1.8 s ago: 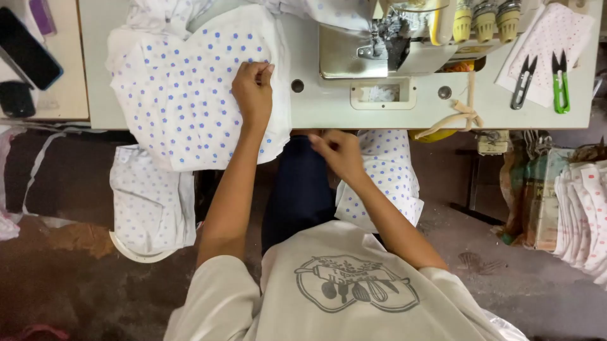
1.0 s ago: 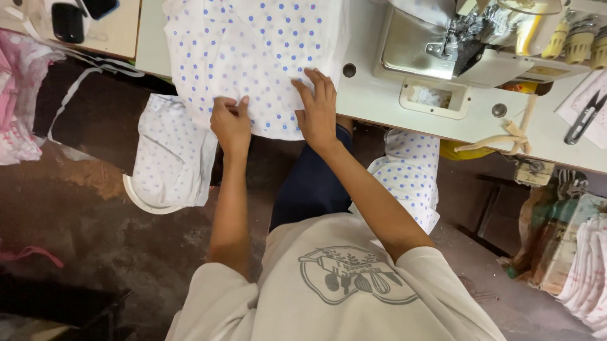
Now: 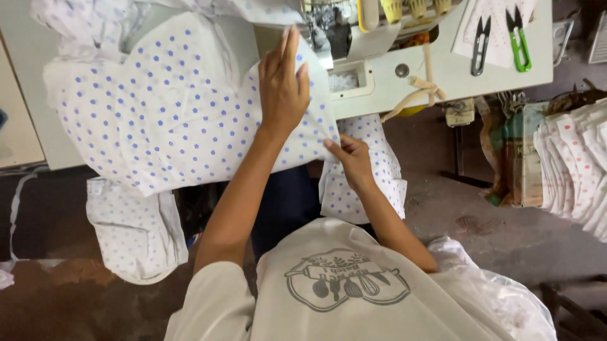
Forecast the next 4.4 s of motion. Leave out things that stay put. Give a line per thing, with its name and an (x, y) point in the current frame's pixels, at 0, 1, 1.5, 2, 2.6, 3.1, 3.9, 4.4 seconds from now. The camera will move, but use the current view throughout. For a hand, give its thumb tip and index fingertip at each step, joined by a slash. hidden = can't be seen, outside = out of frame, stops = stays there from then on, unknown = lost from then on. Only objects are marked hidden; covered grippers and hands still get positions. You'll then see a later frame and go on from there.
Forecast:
white fabric panel with blue dots: (228, 128) (267, 130) (267, 130) (266, 131) (266, 131) (280, 159) (293, 118) (278, 98)
white fabric piece with blue dots: (365, 170) (359, 170) (402, 151) (266, 150) (280, 123) (288, 182) (298, 124) (282, 99)
left hand: (304, 61)/(294, 30) (339, 192)/(336, 192) (326, 149)/(328, 146) unknown
right hand: (325, 141)/(322, 138) (374, 187)/(370, 180) (425, 186)/(421, 184) (334, 150)/(336, 155) (317, 150)/(316, 149) (371, 172)/(372, 166) (353, 139)/(359, 126) (336, 95)/(335, 93)

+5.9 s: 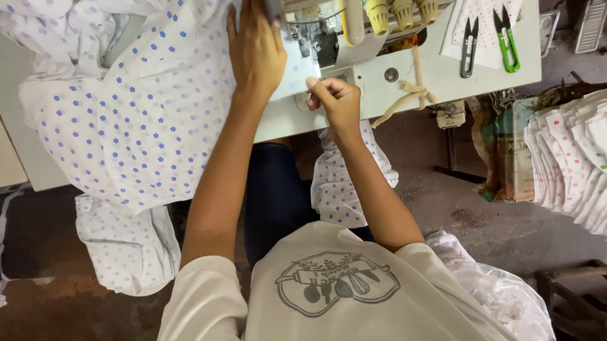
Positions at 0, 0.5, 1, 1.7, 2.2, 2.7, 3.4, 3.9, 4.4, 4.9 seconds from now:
white fabric panel with blue dots: (223, 66) (231, 49) (201, 27) (215, 10) (215, 10) hidden hidden hidden hidden hidden
white fabric piece with blue dots: (228, 66) (236, 49) (211, 25) (226, 12) (226, 12) hidden hidden hidden hidden hidden
white fabric panel with blue dots: hidden (144, 148) (144, 148) (146, 143) (214, 154) (225, 151) (237, 146) (237, 146) (237, 146) (245, 144)
white fabric piece with blue dots: (349, 180) (349, 180) (349, 180) (349, 180) (349, 180) (349, 180) (356, 175) (358, 176) (415, 180) (265, 174)
left hand: (272, 19)/outside (223, 55)/(233, 72) (150, 25)/(157, 32) (113, 103)/(119, 105) (294, 88)/(293, 84) unknown
right hand: (309, 81)/(310, 98) (338, 109)/(335, 129) (319, 146)/(321, 165) (189, 149)/(191, 146) (307, 161)/(308, 165) (350, 151)/(349, 147) (347, 207)/(348, 191) (344, 208)/(350, 188) (409, 206)/(405, 206) (325, 162)/(323, 164)

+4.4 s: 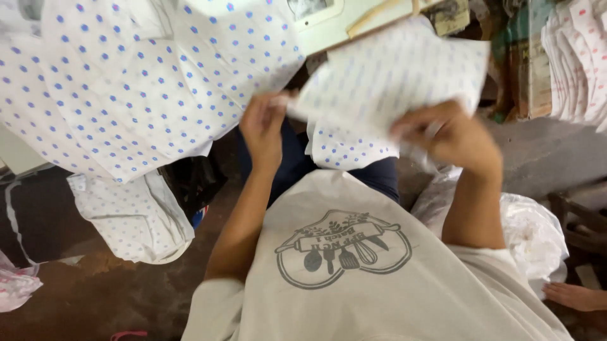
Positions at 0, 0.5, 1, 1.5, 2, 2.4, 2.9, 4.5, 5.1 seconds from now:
white fabric panel with blue dots: (194, 81) (202, 80) (210, 79) (227, 127) (164, 160) (233, 21) (231, 27) outside outside
white fabric piece with blue dots: (394, 81) (209, 99) (217, 71) (232, 165) (162, 175) (237, 18) (236, 25) outside outside
left hand: (283, 100)/(284, 98) outside outside (112, 89)/(110, 93) outside/(20, 108) outside outside outside outside
right hand: (401, 129)/(396, 130) (300, 92)/(299, 96) (282, 79)/(287, 82) (319, 118)/(322, 109) (313, 160)/(328, 148) (300, 45)/(309, 17) (305, 14)/(305, 10) outside/(291, 28) (302, 60)/(309, 82)

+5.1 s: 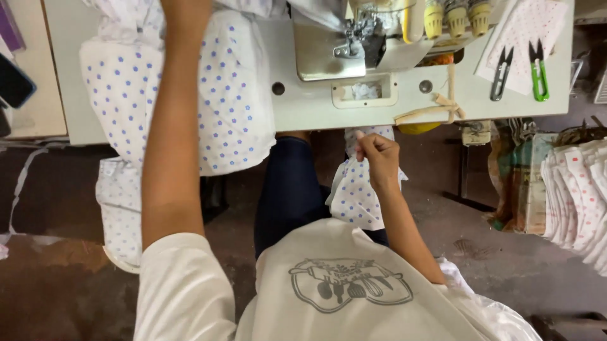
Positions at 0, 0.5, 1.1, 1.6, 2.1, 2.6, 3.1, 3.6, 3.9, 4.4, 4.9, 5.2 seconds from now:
white fabric panel with blue dots: (266, 8) (282, 11) (282, 11) hidden hidden hidden hidden hidden hidden hidden hidden hidden
white fabric piece with blue dots: (275, 8) (291, 12) (291, 12) hidden hidden hidden hidden hidden hidden hidden hidden hidden
white fabric panel with blue dots: (199, 99) (214, 80) (267, 129) (281, 126) (294, 123) (294, 123) (294, 123) (294, 123) (305, 114) (313, 192) (303, 208) (330, 150)
white fabric piece with blue dots: (365, 185) (365, 185) (365, 185) (365, 185) (374, 178) (393, 171) (392, 199) (317, 122) (311, 116) (317, 206) (312, 201) (331, 153)
left hand: (219, 5)/outside (200, 67)/(208, 69) (333, 69)/(339, 58) unknown
right hand: (358, 133)/(359, 151) (242, 126)/(251, 87) (335, 145)/(341, 157) (381, 165)/(373, 162) (394, 191)/(391, 185) (400, 194)/(404, 195) (391, 249)/(391, 247) (350, 133)/(352, 130) (343, 124)/(344, 127) (377, 204)/(384, 194) (389, 210)/(398, 212) (381, 176)/(402, 165)

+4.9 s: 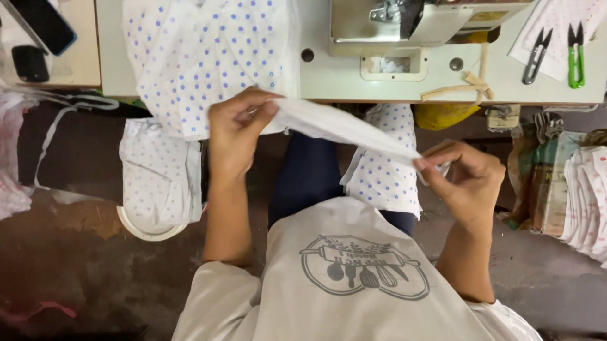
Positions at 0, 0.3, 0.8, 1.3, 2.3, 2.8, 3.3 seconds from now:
white fabric panel with blue dots: (341, 128) (374, 69) (355, 42) (368, 29) outside outside hidden
white fabric piece with blue dots: (346, 133) (367, 88) (352, 53) (365, 38) outside outside hidden
left hand: (276, 104)/(279, 97) outside (384, 35)/(387, 17) outside outside outside unknown
right hand: (416, 164)/(424, 165) (409, 133)/(432, 122) (380, 75)/(378, 74) (376, 79)/(375, 84) (385, 35)/(382, 56) (401, 76)/(395, 94) (389, 105)/(386, 122)

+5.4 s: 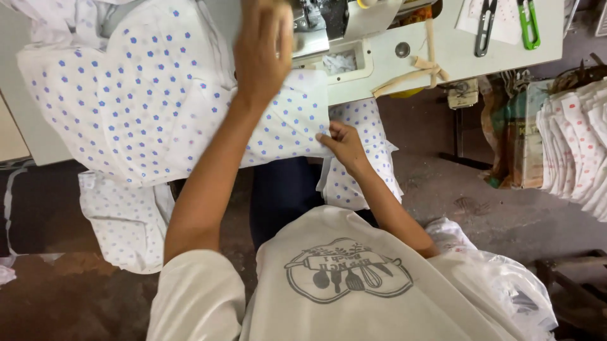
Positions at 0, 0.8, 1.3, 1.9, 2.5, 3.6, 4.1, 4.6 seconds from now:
white fabric panel with blue dots: (228, 118) (243, 112) (254, 116) (268, 123) (268, 123) (262, 126) (239, 177) (288, 73)
white fabric piece with blue dots: (360, 161) (360, 161) (360, 161) (354, 159) (399, 178) (272, 126) (245, 183) (293, 73)
left hand: (288, 44)/(294, 46) (273, 20)/(268, 18) unknown
right hand: (317, 135)/(314, 125) (324, 123)/(322, 128) (364, 134)/(360, 127) (370, 183)/(367, 173) (385, 234)/(379, 236) (338, 156)/(336, 149) (342, 193)/(353, 187) (335, 92)/(342, 72)

